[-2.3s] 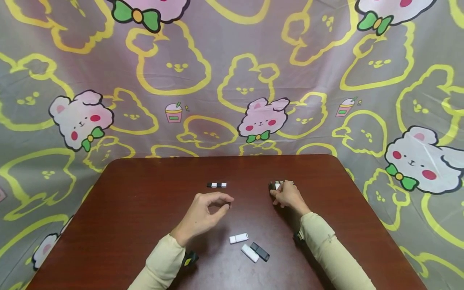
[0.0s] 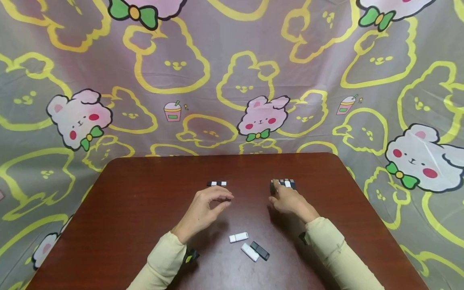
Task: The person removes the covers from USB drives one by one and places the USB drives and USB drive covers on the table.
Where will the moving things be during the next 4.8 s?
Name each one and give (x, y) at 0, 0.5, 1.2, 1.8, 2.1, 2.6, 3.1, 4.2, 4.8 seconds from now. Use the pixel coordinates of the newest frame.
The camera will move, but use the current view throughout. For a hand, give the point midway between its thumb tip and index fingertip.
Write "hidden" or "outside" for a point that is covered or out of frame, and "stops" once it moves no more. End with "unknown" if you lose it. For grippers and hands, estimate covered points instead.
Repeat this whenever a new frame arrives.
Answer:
black USB cover: hidden hidden (217, 176) (227, 172) (231, 173) (232, 178) (230, 183) stops
left hand: (232, 202) (231, 198) (219, 179) (228, 173) (232, 174) (233, 177) (231, 182) (225, 176) (207, 196)
right hand: (271, 189) (271, 185) (272, 181) (276, 181) (279, 182) (273, 187) (264, 195) (263, 201) (248, 209)

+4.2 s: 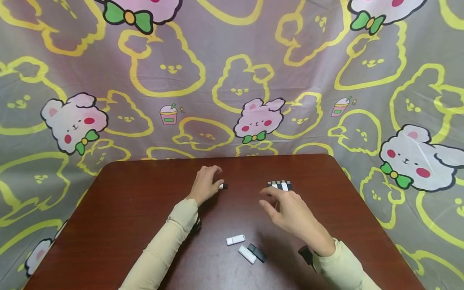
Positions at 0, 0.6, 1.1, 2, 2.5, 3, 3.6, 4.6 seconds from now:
white USB drive: (239, 239) (239, 239) (239, 239) (235, 241) (234, 239) (236, 220) (235, 211) (241, 211)
white USB cover: (229, 242) (229, 242) (229, 242) (229, 242) (229, 240) (231, 219) (229, 209) (232, 208)
left hand: (222, 178) (204, 198) (198, 210) (200, 212) (201, 213) (207, 212) (219, 208) (236, 211)
right hand: (260, 202) (245, 210) (233, 227) (233, 246) (234, 242) (234, 222) (232, 214) (234, 216)

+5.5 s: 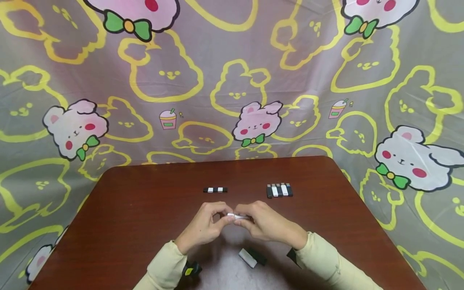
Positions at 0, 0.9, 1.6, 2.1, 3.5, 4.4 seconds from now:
white USB drive: (240, 217) (246, 206) (248, 192) (260, 170) (262, 188) (262, 192)
white USB cover: (231, 215) (223, 208) stops
left hand: (236, 220) (229, 211) (229, 214) (226, 206) (226, 210) (228, 211)
right hand: (235, 224) (239, 209) (247, 199) (264, 176) (265, 192) (270, 194)

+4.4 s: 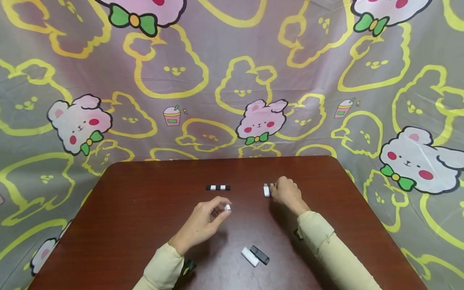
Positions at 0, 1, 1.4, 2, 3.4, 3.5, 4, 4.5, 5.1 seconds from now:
white USB cover: (228, 207) (227, 207) (229, 195) (236, 181) (234, 188) stops
left hand: (231, 210) (231, 209) (230, 196) (236, 184) (234, 190) (234, 189) (233, 189) (222, 186) (210, 216)
right hand: (274, 194) (264, 202) (265, 192) (267, 186) (271, 197) (272, 197) (273, 196) (266, 198) (253, 238)

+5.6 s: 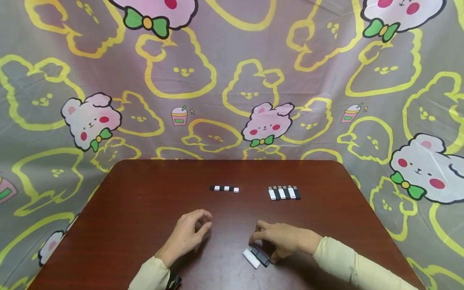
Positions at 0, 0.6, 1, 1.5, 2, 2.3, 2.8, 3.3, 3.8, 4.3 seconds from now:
black USB drive: (262, 259) (262, 261) (261, 259) (261, 257) (263, 245) (263, 230) (256, 215) (255, 209) (250, 212) (256, 202)
black USB cover: (255, 251) (255, 251) (257, 250) (258, 248) (262, 234) (261, 220) (255, 205) (254, 200) (249, 202) hidden
left hand: (211, 223) (212, 224) (214, 222) (216, 222) (223, 218) (230, 215) (244, 206) (251, 202) (253, 201) (252, 196)
right hand: (260, 255) (260, 265) (261, 262) (262, 258) (262, 243) (261, 230) (254, 215) (252, 210) stops

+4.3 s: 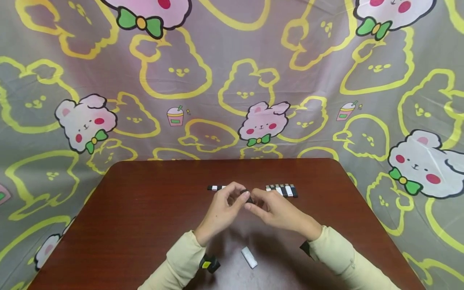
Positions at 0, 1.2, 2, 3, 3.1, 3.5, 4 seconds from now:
black USB drive: (252, 201) (256, 204) (255, 202) (254, 196) (254, 193) (254, 183) (258, 180)
left hand: (249, 195) (249, 202) (244, 192) (237, 204) (236, 205) (236, 208) (239, 211)
right hand: (248, 208) (249, 211) (246, 201) (251, 203) (250, 200) (254, 192) (260, 190)

